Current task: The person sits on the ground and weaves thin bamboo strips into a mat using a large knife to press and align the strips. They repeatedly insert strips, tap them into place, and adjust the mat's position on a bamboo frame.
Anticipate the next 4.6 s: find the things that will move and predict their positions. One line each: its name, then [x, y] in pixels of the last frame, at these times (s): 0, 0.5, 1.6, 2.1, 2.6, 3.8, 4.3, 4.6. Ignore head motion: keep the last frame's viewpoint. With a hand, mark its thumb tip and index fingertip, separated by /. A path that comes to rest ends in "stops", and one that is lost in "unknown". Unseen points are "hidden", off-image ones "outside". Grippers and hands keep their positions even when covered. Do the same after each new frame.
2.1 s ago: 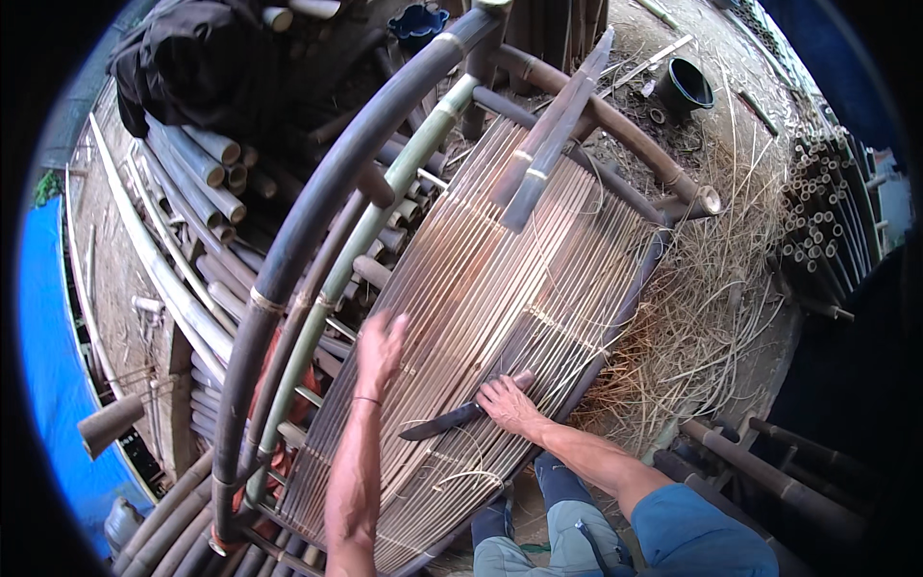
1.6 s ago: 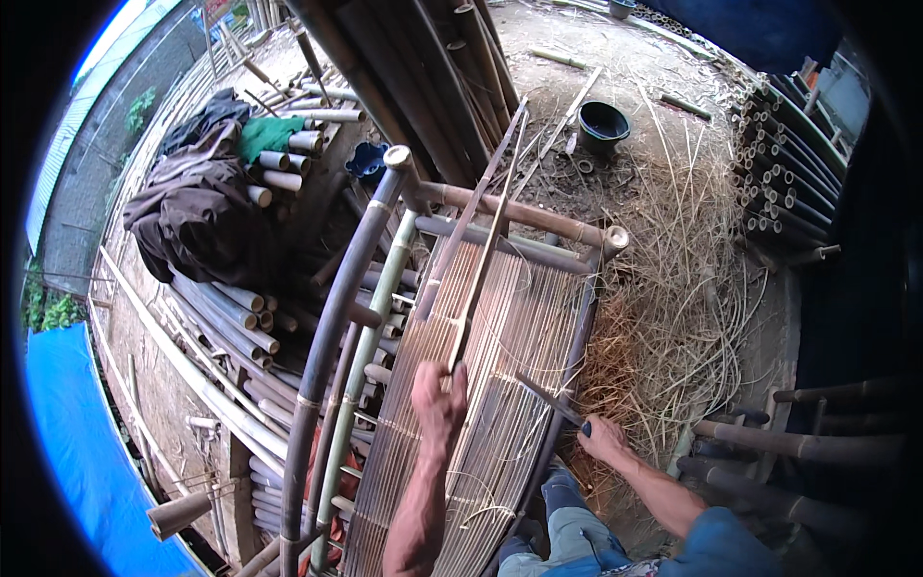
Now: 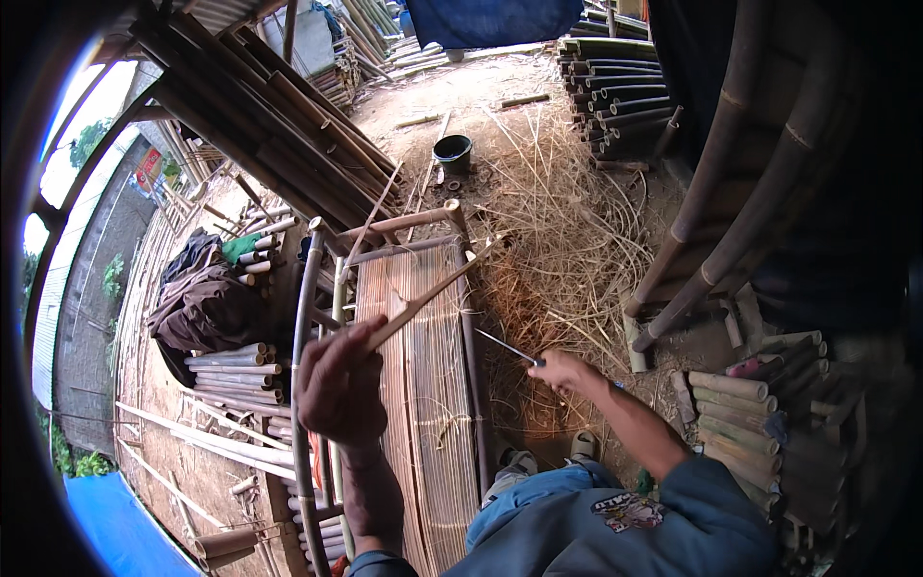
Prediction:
large knife with wooden handle: [522, 355] [675, 314] [686, 288] [690, 227] [596, 257] [472, 186] [533, 138] [557, 191]
long dark-skinned bamboo strip: [433, 293] [529, 222] [573, 230] [585, 205] [538, 203] [419, 132] [516, 101] [543, 150]
thin pale bamboo strip: hidden hidden hidden hidden hidden [401, 177] [533, 86] [556, 125]
left hand: [380, 338]/[363, 319] [581, 218]/[587, 189] [666, 244]/[664, 219] [747, 159]/[724, 132] [597, 141]/[580, 138] [399, 37]/[396, 45] [522, 29]/[516, 23] [549, 100]/[545, 102]
right hand: [531, 370]/[544, 377] [678, 369]/[668, 362] [699, 350]/[701, 342] [696, 263]/[695, 272] [610, 284]/[614, 282] [475, 215]/[479, 207] [525, 152]/[542, 156] [554, 200]/[565, 203]

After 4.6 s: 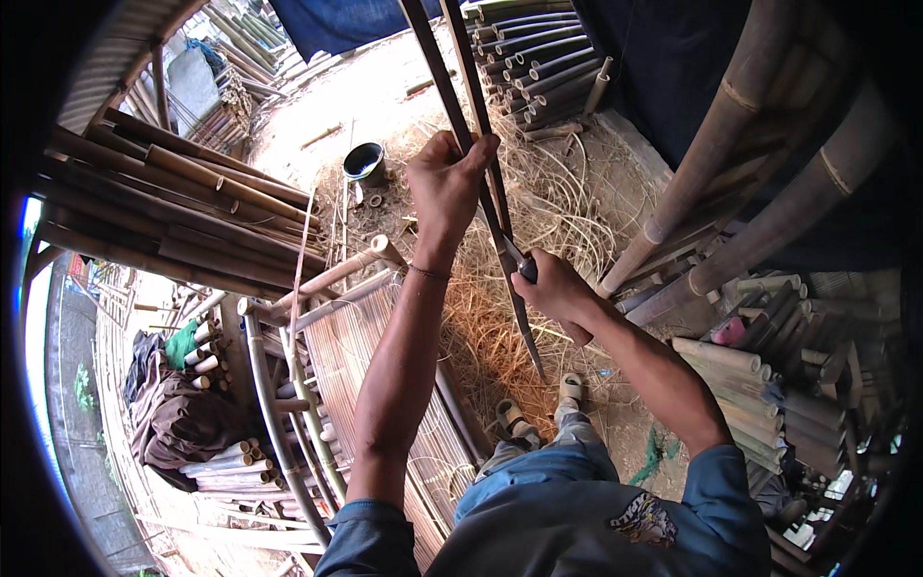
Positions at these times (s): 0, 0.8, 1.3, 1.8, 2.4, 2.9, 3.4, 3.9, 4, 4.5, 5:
large knife with wooden handle: [518, 258] [522, 308] [525, 320] [501, 347] [531, 383] [604, 335] [481, 395] [392, 396] [386, 392] [298, 343] [349, 455]
long dark-skinned bamboo strip: [480, 180] [471, 215] [480, 228] [470, 279] [450, 399] [397, 541] [418, 520] outside [440, 573] [367, 466] [265, 369]
thin pale bamboo strip: [486, 130] [484, 196] [501, 216] [474, 296] [440, 408] [401, 556] [405, 476] stops
left hand: [491, 143]/[484, 143] [498, 246]/[481, 241] [507, 239]/[503, 240] [456, 275]/[452, 277] [319, 400]/[328, 392] outside outside outside outside [408, 522]/[420, 514] [354, 476]/[364, 473]
right hand: [517, 277]/[531, 270] [525, 322]/[537, 317] [524, 328]/[536, 329] [511, 368]/[522, 362] [526, 404]/[531, 410] [610, 357]/[616, 355] [477, 410]/[468, 397] [382, 410]/[395, 407] [368, 399]/[379, 399] [293, 366]/[304, 360] [362, 465]/[366, 429]

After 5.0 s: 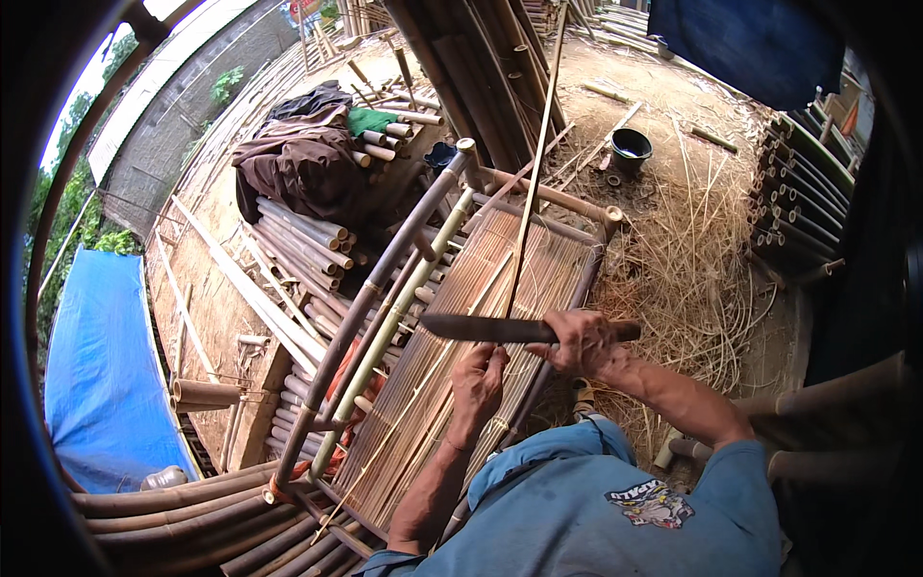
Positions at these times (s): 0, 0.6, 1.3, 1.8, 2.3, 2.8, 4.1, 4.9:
large knife with wooden handle: [519, 330] [533, 323] [605, 215] [628, 167] [689, 147] [757, 153] [715, 185] [813, 142]
long dark-skinned bamboo strip: [529, 202] [552, 215] [561, 255] [572, 269] [585, 274] [591, 277] [651, 275] [665, 310]
left hand: [501, 349]/[505, 355] [506, 380]/[503, 380] [476, 441]/[475, 438] [461, 467]/[462, 463] [447, 468]/[445, 471] [468, 439]/[472, 436] [503, 455]/[513, 446] [448, 488]/[461, 495]
right hand: [528, 349]/[553, 326] [548, 333]/[568, 315] [605, 231]/[628, 229] [636, 202]/[648, 207] [690, 161]/[709, 166] [758, 174]/[761, 200] [722, 211]/[725, 228] [814, 153]/[816, 173]

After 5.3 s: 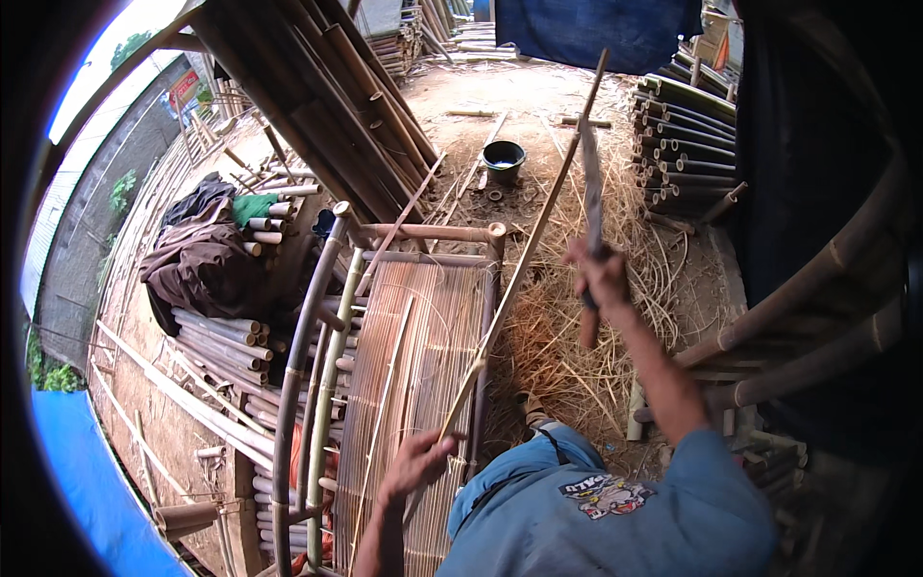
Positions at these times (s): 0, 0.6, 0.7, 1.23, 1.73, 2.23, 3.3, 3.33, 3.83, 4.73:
large knife with wooden handle: [594, 224] [563, 363] [564, 367] [607, 427] [637, 418] [625, 399] [602, 363] [603, 367] [561, 367] [573, 346]
long dark-skinned bamboo strip: [512, 288] [354, 441] [356, 453] [431, 471] [681, 402] [696, 363] [657, 345] [661, 345] [659, 344] [635, 309]
left hand: [451, 440]/[463, 439] [170, 571]/outside [177, 548]/[197, 536] unknown
right hand: [573, 245]/[569, 250] [551, 346]/[548, 356] [550, 355]/[546, 364] [605, 428]/[595, 424] [652, 445]/[651, 454] [648, 430]/[653, 429] [616, 398]/[619, 400] [617, 401]/[620, 400] [600, 402]/[601, 391] [579, 365]/[587, 370]

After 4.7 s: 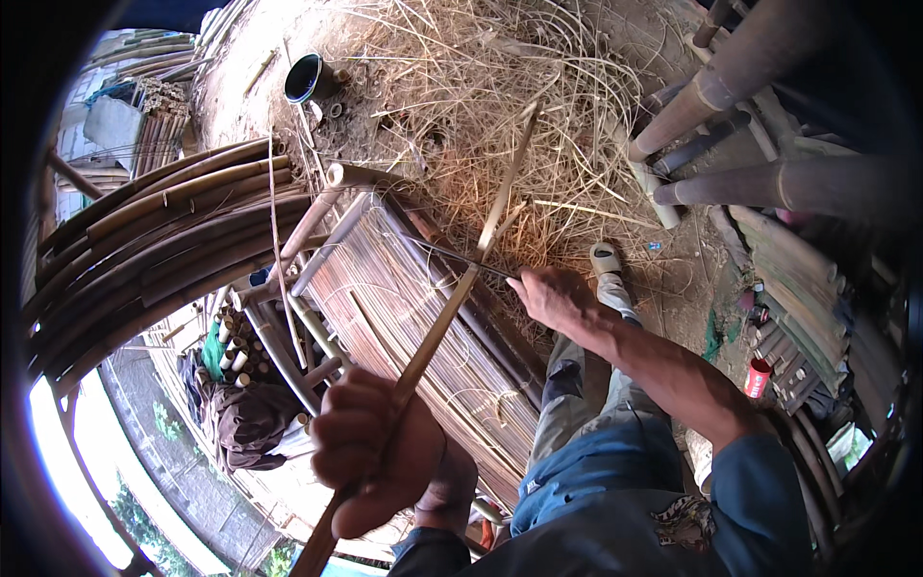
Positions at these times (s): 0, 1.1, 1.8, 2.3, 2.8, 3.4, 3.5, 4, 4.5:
large knife with wooden handle: [487, 268] [509, 240] [513, 224] [523, 221] [507, 230] [557, 216] [565, 215] [556, 197] [411, 291]
long dark-skinned bamboo strip: [440, 326] [505, 196] [500, 203] [499, 193] [495, 224] [506, 224] [505, 224] [473, 307] [416, 415]
left hand: [341, 545]/[377, 455] [433, 300]/[453, 260] [432, 294]/[461, 266] [440, 221]/[466, 226] [431, 266]/[454, 249] [442, 248]/[460, 250] [435, 253]/[454, 254] [344, 469]/[357, 454] [421, 448]/[436, 428]
right hand: [514, 284]/[530, 282] [530, 253]/[549, 260] [536, 231]/[549, 231] [543, 226]/[554, 226] [529, 227]/[534, 227] [571, 223]/[577, 226] [579, 220]/[581, 223] [538, 195]/[538, 208] [388, 320]/[408, 324]

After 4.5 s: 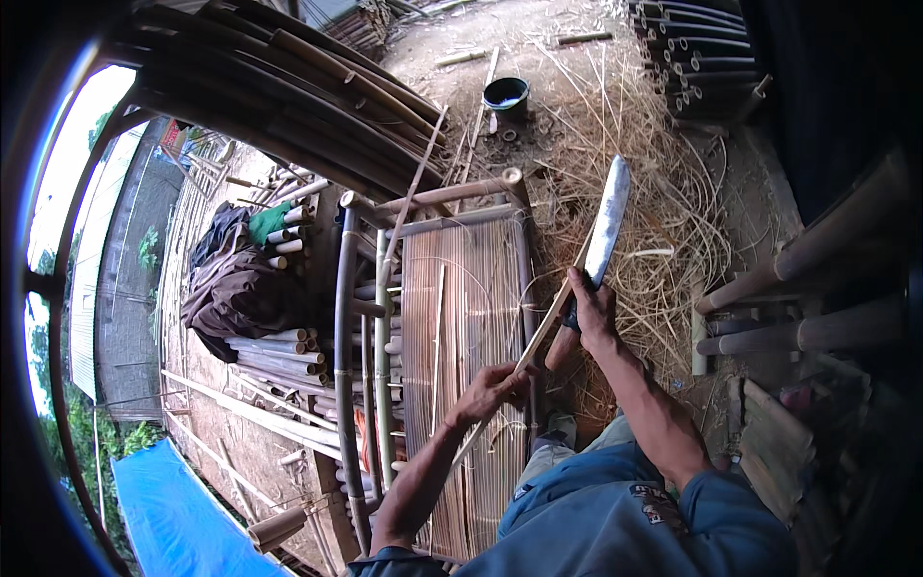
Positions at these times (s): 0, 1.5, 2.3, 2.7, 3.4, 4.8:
large knife with wooden handle: [596, 263] [520, 136] [509, 188] [454, 337] [535, 206] [540, 202]
long dark-skinned bamboo strip: [531, 349] [466, 348] [477, 339] [446, 307] [482, 370] [501, 319]
left hand: [524, 374]/[532, 372] [456, 454]/[478, 460] [467, 446]/[475, 454] [439, 388]/[465, 378] [466, 433]/[490, 434] [490, 400]/[503, 406]
right hand: [570, 269]/[569, 284] [534, 201]/[539, 169] [527, 225]/[560, 223] [471, 359]/[501, 329] [501, 227]/[513, 252] [558, 224]/[574, 243]

